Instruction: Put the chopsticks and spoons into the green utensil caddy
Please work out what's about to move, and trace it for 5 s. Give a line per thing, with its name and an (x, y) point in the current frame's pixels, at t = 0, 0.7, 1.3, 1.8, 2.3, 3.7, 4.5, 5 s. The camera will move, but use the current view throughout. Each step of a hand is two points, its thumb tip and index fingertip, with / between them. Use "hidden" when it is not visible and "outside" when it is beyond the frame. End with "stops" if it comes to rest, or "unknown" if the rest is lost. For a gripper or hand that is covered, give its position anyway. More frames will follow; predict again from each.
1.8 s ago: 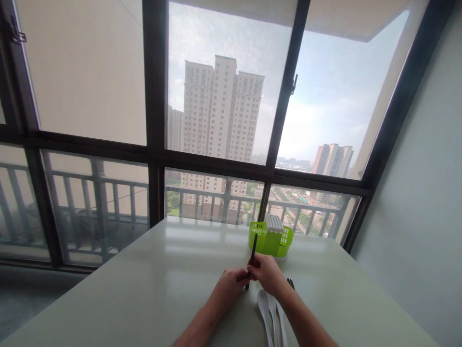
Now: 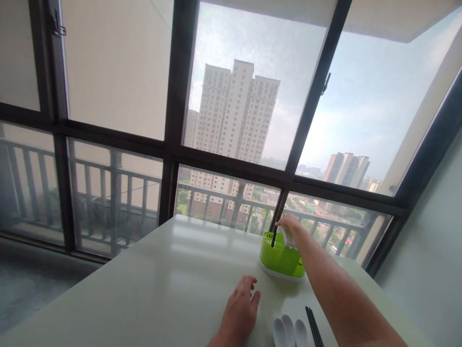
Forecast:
pair of black chopsticks: (318, 334) (318, 334) (318, 334) outside outside (271, 283) (269, 279) (280, 227)
left hand: (255, 294)/(259, 285) (256, 294)/(259, 287) (256, 288)/(258, 283) (255, 286)/(256, 281) (255, 286)/(257, 282) (259, 297)/(264, 298) (261, 295)/(264, 294) (254, 286)/(256, 281)
right hand: (275, 222)/(280, 221) (275, 216)/(281, 219) (317, 316)/(330, 328) (317, 341)/(317, 338) (316, 343)/(321, 337) (266, 269)/(267, 271) (272, 245)/(274, 248) (285, 201)/(286, 204)

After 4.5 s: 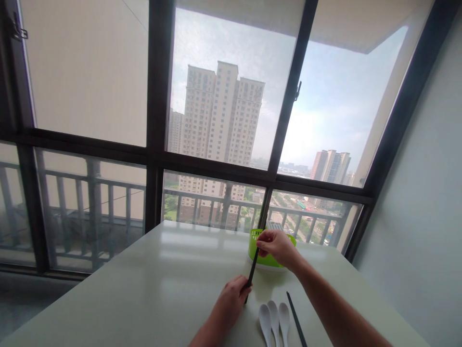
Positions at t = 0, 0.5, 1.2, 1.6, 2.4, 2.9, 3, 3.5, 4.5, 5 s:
pair of black chopsticks: (253, 270) (264, 224) (263, 234) (263, 235) (264, 235) (264, 235) (264, 235) hidden hidden hidden
pair of black chopsticks: (297, 323) (297, 323) (297, 323) (297, 323) (299, 333) (307, 317) (309, 309) (252, 269) (251, 272) (267, 217)
left hand: (249, 288)/(252, 286) (243, 280)/(244, 276) (244, 283)/(245, 279) (244, 282)/(246, 280) (243, 277)/(244, 275) (245, 277)/(245, 279) (247, 279)/(248, 281) (251, 284)/(254, 291) (249, 290)/(248, 297) (245, 285)/(245, 275)
right hand: (256, 240)/(258, 243) (269, 200)/(270, 202) (263, 215)/(264, 216) (264, 216)/(265, 217) (299, 326)/(304, 330) (310, 309)/(303, 307) (307, 296)/(303, 297) (255, 267)/(258, 270) (257, 247)/(257, 249) (273, 192)/(274, 194)

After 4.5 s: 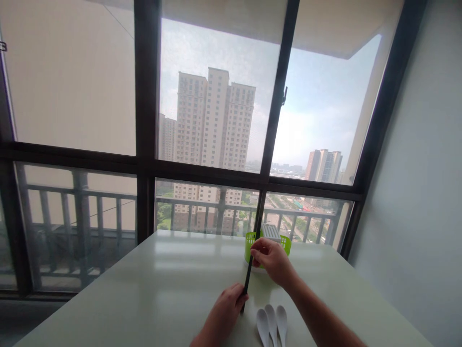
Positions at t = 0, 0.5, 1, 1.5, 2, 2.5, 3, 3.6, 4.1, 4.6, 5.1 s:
pair of black chopsticks: (248, 278) (261, 221) (258, 233) (258, 237) (258, 237) (258, 237) (258, 237) hidden hidden hidden hidden
white soup spoon: (282, 330) (282, 330) (282, 330) (282, 330) (282, 330) (282, 330) (284, 328) (261, 228) (258, 236) (254, 245) (254, 245)
white soup spoon: (273, 330) (273, 330) (273, 330) (273, 330) (273, 330) (273, 330) (273, 330) (273, 330) (273, 330) (273, 330) (278, 317)
left hand: (246, 297)/(246, 303) (242, 291)/(242, 281) (243, 293)/(245, 288) (243, 293)/(245, 290) (243, 292)/(245, 289) (243, 290)/(245, 286) (248, 299)/(248, 304) stops
right hand: (251, 251)/(252, 253) (266, 195)/(267, 197) (255, 214)/(256, 215) (256, 216)/(256, 217) (257, 214)/(258, 217) (285, 281)/(286, 286) (288, 307)/(283, 305) (270, 221)/(268, 220) (254, 246)/(249, 242) (272, 281)/(271, 281) (282, 300)/(278, 296)

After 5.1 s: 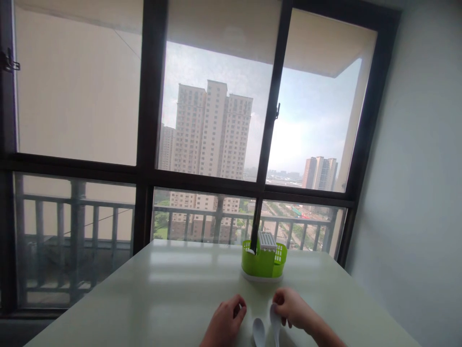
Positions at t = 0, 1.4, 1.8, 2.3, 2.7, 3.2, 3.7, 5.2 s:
white soup spoon: (276, 327) (250, 249) (250, 249) hidden hidden hidden hidden hidden
white soup spoon: (259, 337) (259, 337) (258, 332) (260, 236) (246, 234) (244, 245) (247, 246) hidden
green utensil caddy: (263, 260) (263, 260) (263, 260) (263, 260) (263, 260) (263, 260) (263, 260) (319, 260)
right hand: (279, 309)/(275, 305) (261, 250)/(261, 257) (263, 328)/(256, 324) (272, 225)/(271, 226) (252, 236)/(248, 232) (249, 246)/(246, 244) (236, 313)/(230, 308) (323, 246)/(337, 237)

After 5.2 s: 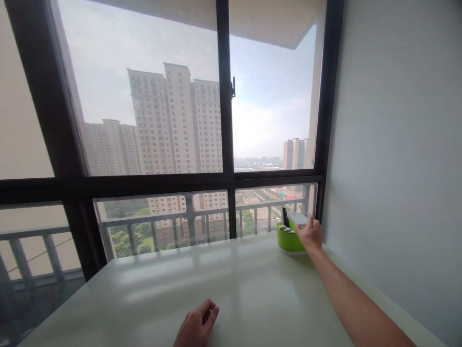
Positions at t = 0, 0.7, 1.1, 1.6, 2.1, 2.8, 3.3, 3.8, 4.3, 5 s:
green utensil caddy: (295, 238) (302, 236) (302, 236) (302, 236) (302, 236) (302, 236) (302, 236) (301, 236) (298, 237) (260, 269)
left hand: (218, 308)/(214, 321) (218, 311)/(218, 316) (223, 316)/(225, 289) (225, 316)/(225, 296) (225, 315)/(225, 296) (225, 316)/(225, 296) (225, 315)/(225, 295) (226, 315)/(226, 296) (225, 316)/(226, 296) (217, 301)/(213, 283)
right hand: (297, 225)/(308, 214) (269, 273)/(268, 284) (272, 287)/(264, 284) (268, 286)/(265, 286) (270, 287)/(266, 287) (271, 287)/(266, 288) (275, 268)/(271, 263) (302, 220)/(316, 212) (302, 223)/(313, 217) (266, 255)/(276, 238)

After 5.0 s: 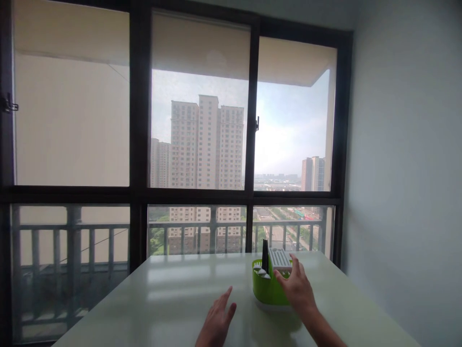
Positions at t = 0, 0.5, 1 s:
green utensil caddy: (274, 283) (248, 300) (247, 304)
left hand: (234, 305)/(231, 289) (211, 304)/(216, 294) (221, 329)/(206, 298)
right hand: (280, 269)/(290, 255) (249, 290)/(260, 267) (252, 296)/(261, 275)

